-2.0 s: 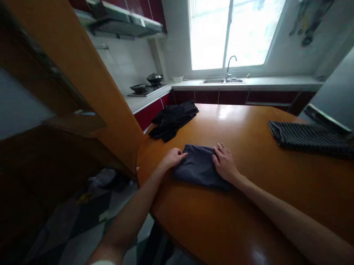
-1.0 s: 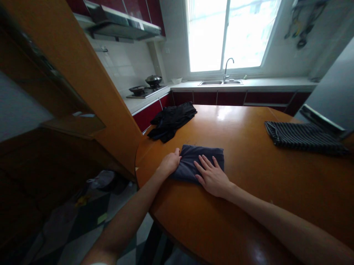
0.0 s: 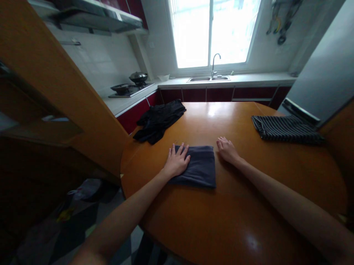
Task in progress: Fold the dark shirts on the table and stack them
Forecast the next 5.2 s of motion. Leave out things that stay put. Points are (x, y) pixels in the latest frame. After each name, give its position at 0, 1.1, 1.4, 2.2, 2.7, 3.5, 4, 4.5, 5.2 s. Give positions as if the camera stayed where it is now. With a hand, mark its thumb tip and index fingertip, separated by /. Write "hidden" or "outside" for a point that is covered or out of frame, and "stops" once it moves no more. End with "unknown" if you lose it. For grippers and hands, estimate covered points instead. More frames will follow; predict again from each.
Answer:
left hand: (190, 156)/(188, 146) (199, 193)/(208, 179) (192, 153)/(194, 148) (199, 152)/(197, 144) (199, 152)/(198, 144) (201, 155)/(201, 147) (183, 148)/(182, 140) (182, 182)/(189, 166) (164, 158)/(166, 155)
right hand: (217, 140)/(215, 139) (209, 143)/(205, 142) (210, 143)/(207, 144) (204, 145)/(203, 144) (210, 144)/(210, 143) (206, 155)/(208, 146) (194, 177)/(189, 161) (188, 206)/(180, 180) (217, 170)/(211, 164)

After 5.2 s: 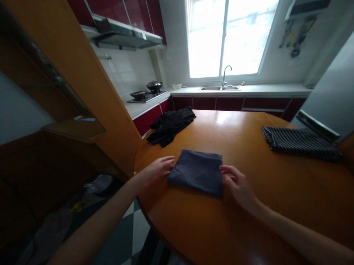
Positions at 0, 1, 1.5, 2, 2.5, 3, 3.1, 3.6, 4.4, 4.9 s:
folded blue-gray shirt: (197, 172) (197, 171) (206, 166) (278, 142) (307, 128) (300, 135) (299, 135) (295, 137) stops
left hand: (174, 160)/(175, 158) (184, 163)/(186, 156) (193, 161)/(191, 148) (257, 140)/(249, 127) (288, 127)/(277, 118) (278, 134)/(271, 125) (278, 135)/(271, 126) (279, 132)/(277, 124) (293, 138)/(275, 128) (304, 146)/(293, 136)
right hand: (224, 176)/(219, 170) (210, 166)/(215, 165) (221, 163)/(224, 157) (299, 141)/(296, 136) (322, 126)/(317, 123) (314, 135)/(312, 130) (315, 136)/(314, 130) (299, 128)/(298, 123) unknown

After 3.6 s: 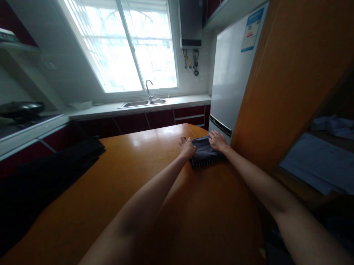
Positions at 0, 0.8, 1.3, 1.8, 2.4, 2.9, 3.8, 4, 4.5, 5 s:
left hand: (198, 147)/(195, 138) (208, 149)/(196, 142) (215, 157)/(207, 148) (200, 169)/(201, 157) (154, 193)/(158, 179) (131, 223)/(137, 205) (133, 227)/(139, 208) (132, 226)/(139, 208) (122, 217)/(130, 204) (46, 213)/(56, 200)

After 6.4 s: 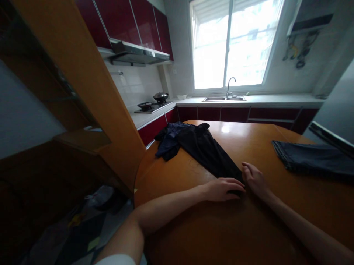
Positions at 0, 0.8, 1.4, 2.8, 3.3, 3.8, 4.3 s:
black shirt: (207, 151) (216, 156) (233, 168) (230, 171) (224, 165) (227, 165) (223, 174)
left hand: (240, 200)/(246, 194) (203, 156)/(205, 156) (217, 166)/(220, 167) (217, 168)/(223, 168) (217, 166)/(223, 165) (191, 145)/(190, 145) (192, 162)/(193, 155)
right hand: (245, 167)/(241, 163) (248, 185)/(237, 183) (258, 173)/(255, 173) (227, 140)/(226, 138) (221, 132)/(221, 131) (206, 176)/(205, 179) (222, 158)/(214, 153)

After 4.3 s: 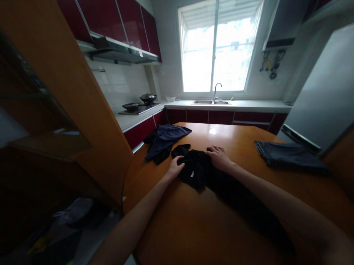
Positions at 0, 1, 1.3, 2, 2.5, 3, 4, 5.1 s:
black shirt: (215, 174) (215, 172) (213, 169) (201, 145) (202, 139) (204, 147) (218, 165) (223, 171)
left hand: (184, 164)/(184, 157) (206, 185)/(209, 170) (200, 174)/(205, 169) (206, 155)/(207, 150) (207, 146)/(206, 141) (215, 170)/(220, 161) (216, 177)/(219, 176) (193, 165)/(192, 156)
right hand: (213, 158)/(205, 154) (243, 213)/(236, 203) (245, 204)/(232, 194) (229, 144)/(226, 145) (228, 138)/(224, 137) (230, 147)/(228, 151) (226, 181)/(223, 176) (262, 182)/(260, 185)

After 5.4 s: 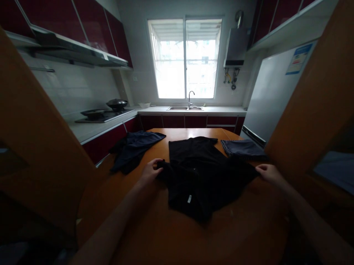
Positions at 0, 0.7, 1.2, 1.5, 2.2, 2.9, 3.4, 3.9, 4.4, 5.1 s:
black shirt: (201, 174) (197, 173) (199, 181) (203, 190) (203, 186) (199, 193) (196, 184) (192, 180) stops
left hand: (165, 169)/(164, 162) (154, 197)/(165, 181) (174, 239)/(181, 233) (161, 185)/(163, 181) (141, 165)/(146, 162) (151, 164)/(150, 163) (170, 143)/(169, 144) (168, 141)/(169, 138) (182, 142)/(183, 138) (189, 142)/(189, 138)
right hand: (254, 168)/(254, 171) (223, 197)/(218, 190) (234, 235)/(221, 236) (236, 251)/(225, 241) (196, 210)/(187, 207) (202, 183)/(198, 185) (216, 142)/(215, 142) unknown

